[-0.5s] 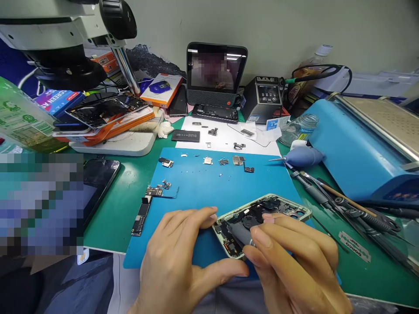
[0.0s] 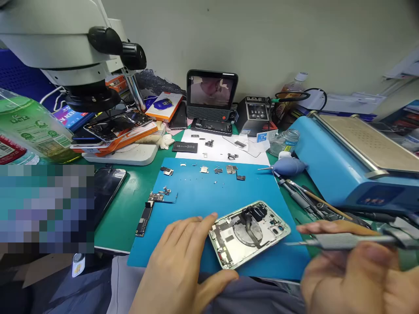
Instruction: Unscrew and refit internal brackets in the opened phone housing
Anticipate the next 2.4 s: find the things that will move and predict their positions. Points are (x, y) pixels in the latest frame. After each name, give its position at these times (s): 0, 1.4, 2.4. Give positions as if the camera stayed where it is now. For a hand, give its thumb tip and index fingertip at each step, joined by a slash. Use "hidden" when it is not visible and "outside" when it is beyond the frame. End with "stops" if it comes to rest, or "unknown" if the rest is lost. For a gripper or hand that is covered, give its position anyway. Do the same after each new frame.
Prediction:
opened pale green phone housing: (249, 234) (217, 243) (223, 244)
gray precision screwdriver: (347, 242) (284, 214) (282, 217)
left hand: (229, 262)/(214, 216) (208, 280)/(210, 230) (230, 308)/(212, 246)
right hand: (276, 235)/(288, 198) (278, 210)/(273, 193) (275, 211)/(271, 203)

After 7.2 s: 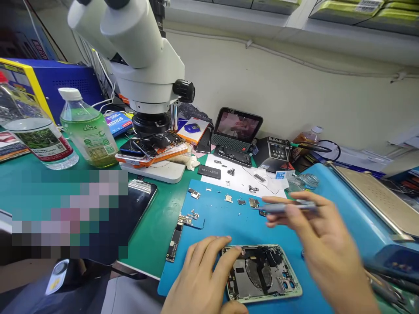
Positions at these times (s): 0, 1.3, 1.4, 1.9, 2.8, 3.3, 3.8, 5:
opened pale green phone housing: (262, 273) (252, 273) stops
gray precision screwdriver: (288, 208) (268, 240) (268, 244) (262, 243) (259, 245) (258, 246) (264, 248) (268, 249)
left hand: (232, 299)/(237, 248) (232, 273)/(231, 243) (235, 268)/(237, 245) (232, 266)/(245, 251) (227, 277)/(245, 260) (226, 279)/(244, 262) (227, 281)/(243, 265) (229, 284)/(245, 269)
right hand: (289, 199)/(289, 194) (272, 230)/(268, 206) (270, 235)/(267, 209) (262, 237)/(264, 213) (257, 240)/(258, 213) (256, 238)/(257, 214) stops

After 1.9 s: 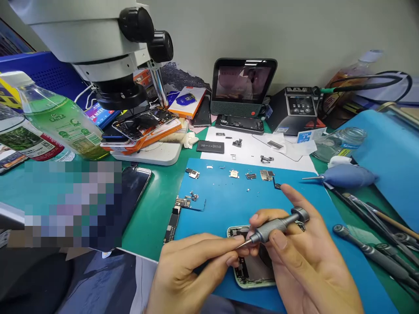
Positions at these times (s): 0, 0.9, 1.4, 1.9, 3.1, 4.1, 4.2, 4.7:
opened pale green phone housing: (261, 257) (261, 257) (261, 257) (261, 257) (261, 257) (261, 257) (261, 257) (253, 252)
gray precision screwdriver: (272, 229) (268, 233) (266, 235) (274, 240) (280, 242) (289, 225) (295, 221) (236, 214)
left hand: (235, 253)/(250, 239) (230, 265)/(249, 249) (229, 267)/(248, 253) (231, 270)/(247, 255) (232, 273)/(250, 260) (214, 247)/(228, 244) (217, 250)/(229, 249) (224, 251)/(231, 241)
right hand: (275, 219)/(280, 187) (268, 223)/(271, 188) (266, 221)/(270, 189) (267, 221)/(268, 190) (266, 226)/(267, 191) (298, 208)/(296, 183) (296, 207)/(311, 176) (244, 224)/(251, 197)

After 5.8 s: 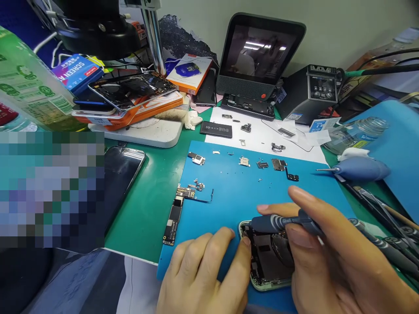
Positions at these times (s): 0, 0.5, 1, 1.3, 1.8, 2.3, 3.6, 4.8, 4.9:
opened pale green phone housing: (278, 253) (286, 261) (306, 274) (312, 277) (314, 276) (321, 274) (307, 274) (301, 269) (300, 269)
gray precision screwdriver: (280, 224) (274, 227) (285, 239) (287, 240) (362, 223) (260, 181) (287, 231) stops
left hand: (234, 250)/(247, 241) (237, 258)/(249, 239) (227, 257)/(252, 240) (231, 255)/(253, 241) (230, 247)/(251, 240) (238, 247)/(251, 236) (245, 260)/(252, 240) (237, 255)/(250, 239) (238, 255)/(250, 239)
right hand: (277, 225)/(299, 190) (279, 223)/(293, 194) (287, 228)/(297, 207) (292, 230)/(307, 206) (309, 210)/(365, 183) (263, 184)/(253, 177) (303, 219)/(291, 185) (297, 217)/(290, 182) (296, 218)/(291, 183)

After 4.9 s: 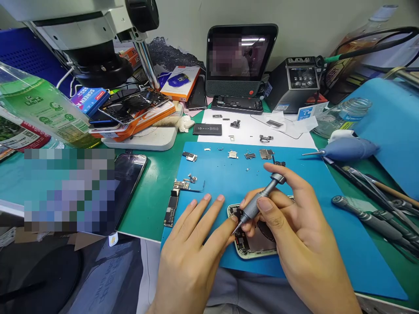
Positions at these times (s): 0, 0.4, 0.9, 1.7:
opened pale green phone housing: (264, 229) (265, 229) (259, 228) (256, 226)
gray precision screwdriver: (257, 201) (262, 202) (255, 198) (241, 199)
right hand: (260, 191)/(263, 165) (272, 189)/(275, 163) (243, 206)/(260, 167) (256, 201)/(240, 170)

